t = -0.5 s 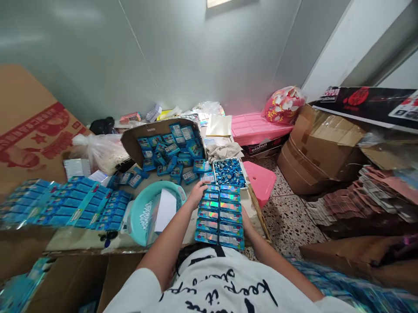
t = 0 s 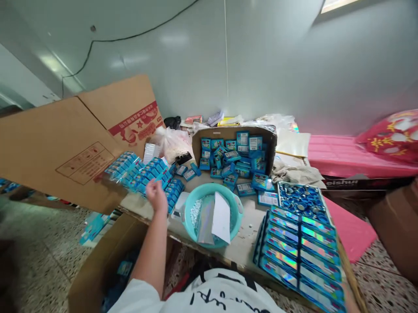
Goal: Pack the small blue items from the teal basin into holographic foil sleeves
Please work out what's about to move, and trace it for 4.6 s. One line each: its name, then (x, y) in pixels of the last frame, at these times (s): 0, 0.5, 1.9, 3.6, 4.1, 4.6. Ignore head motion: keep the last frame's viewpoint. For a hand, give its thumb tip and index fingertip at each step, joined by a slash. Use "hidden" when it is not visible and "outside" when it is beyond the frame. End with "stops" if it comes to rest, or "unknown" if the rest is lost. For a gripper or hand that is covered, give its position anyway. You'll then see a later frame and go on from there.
holographic foil sticker sheets: (216, 218) (216, 218) (184, 178) (150, 176) (144, 175) (146, 183)

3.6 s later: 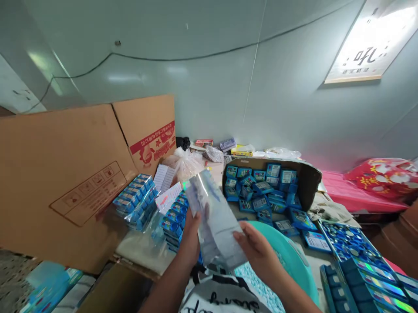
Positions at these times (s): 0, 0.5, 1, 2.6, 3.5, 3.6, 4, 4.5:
holographic foil sticker sheets: (214, 219) (210, 217) (228, 234) (241, 259) (257, 265) (259, 269) (245, 243) (245, 255)
holographic sticker strip: hidden hidden hidden hidden (174, 225) (166, 226) (162, 228) (175, 228)
left hand: (199, 212)/(199, 201) (211, 222)/(200, 207) (225, 234)/(220, 215) (215, 241)/(232, 229) (163, 228)/(159, 223) (157, 228)/(154, 222) (147, 231)/(149, 222) (168, 225)/(166, 222)
right hand: (234, 233)/(230, 236) (233, 232)/(227, 230) (258, 231)/(231, 205) (232, 237)/(229, 244) (259, 254)/(258, 257) (260, 257)/(259, 260) (220, 230)/(217, 220) (178, 226)/(181, 227)

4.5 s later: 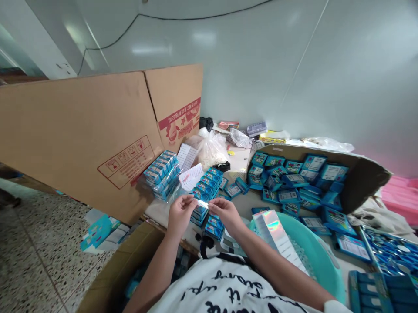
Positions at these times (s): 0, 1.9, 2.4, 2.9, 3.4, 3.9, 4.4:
holographic foil sticker sheets: (280, 243) hidden hidden (244, 253) (244, 243) (246, 249) (249, 242)
left hand: (197, 200)/(194, 196) (207, 233)/(203, 228) unknown

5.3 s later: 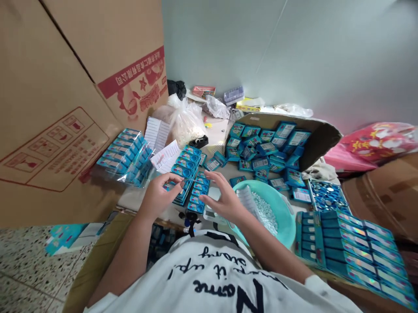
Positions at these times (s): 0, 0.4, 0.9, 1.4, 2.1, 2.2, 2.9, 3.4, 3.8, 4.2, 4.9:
holographic foil sticker sheets: (251, 207) (251, 207) (251, 207) (264, 211) (284, 236) (285, 249) (271, 250) (285, 285) (254, 211) (248, 222) (250, 205)
holographic sticker strip: hidden hidden hidden hidden hidden hidden hidden hidden hidden (198, 221) (185, 177)
left hand: (182, 183)/(181, 183) (180, 181)/(179, 182) (218, 198)/(218, 199) (245, 214)/(244, 214) (263, 218)/(258, 181) (257, 212)/(260, 189) (233, 240)/(240, 241) (226, 240)/(242, 231) (222, 251)/(231, 256) (194, 213)/(179, 201) (181, 171)/(177, 167)
right hand: (203, 195)/(205, 173) (188, 185)/(190, 174) (242, 196)/(241, 190) (274, 220)/(270, 223) unknown

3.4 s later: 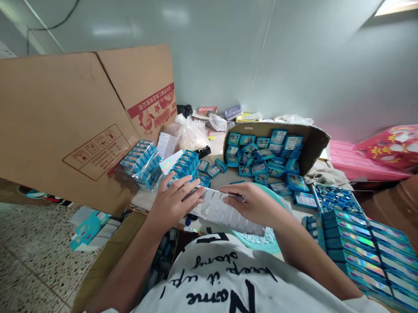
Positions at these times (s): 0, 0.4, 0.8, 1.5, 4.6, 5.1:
holographic foil sticker sheets: (222, 211) (226, 187) (235, 211) (229, 188) hidden hidden
holographic sticker strip: hidden hidden (182, 191) (181, 169) hidden hidden
left hand: (198, 201)/(206, 191) (194, 206)/(198, 206) (179, 183)/(170, 178) (177, 164)/(175, 162) (197, 202)/(201, 197) (193, 203)/(197, 193)
right hand: (226, 198)/(214, 194) (235, 184)/(229, 181) (232, 195)/(229, 192) (182, 170)/(185, 177) unknown

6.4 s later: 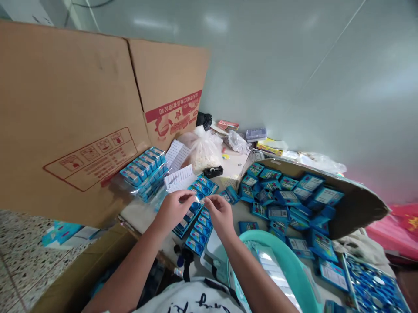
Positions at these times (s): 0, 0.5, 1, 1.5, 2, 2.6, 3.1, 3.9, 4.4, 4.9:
holographic foil sticker sheets: (273, 274) (273, 274) (273, 274) (290, 297) (296, 303) outside outside (284, 286) stops
holographic sticker strip: hidden hidden hidden hidden hidden hidden (220, 248) (202, 199) (202, 194) (202, 195)
left hand: (195, 197)/(196, 194) (191, 195)/(193, 189) (190, 197)/(187, 181) (172, 201)/(172, 192) (235, 292)/(256, 297) (232, 293)/(256, 288) (215, 248)/(207, 229) (202, 195)/(197, 186) (201, 189)/(199, 183) (197, 188)/(198, 185)
right hand: (206, 199)/(206, 202) (204, 206)/(211, 215) (200, 207)/(207, 218) (270, 260)/(271, 253) (297, 294)/(287, 273) outside/(275, 289) (290, 298)/(283, 289) (207, 200)/(207, 199) (206, 198)/(210, 189) (206, 198)/(214, 183)

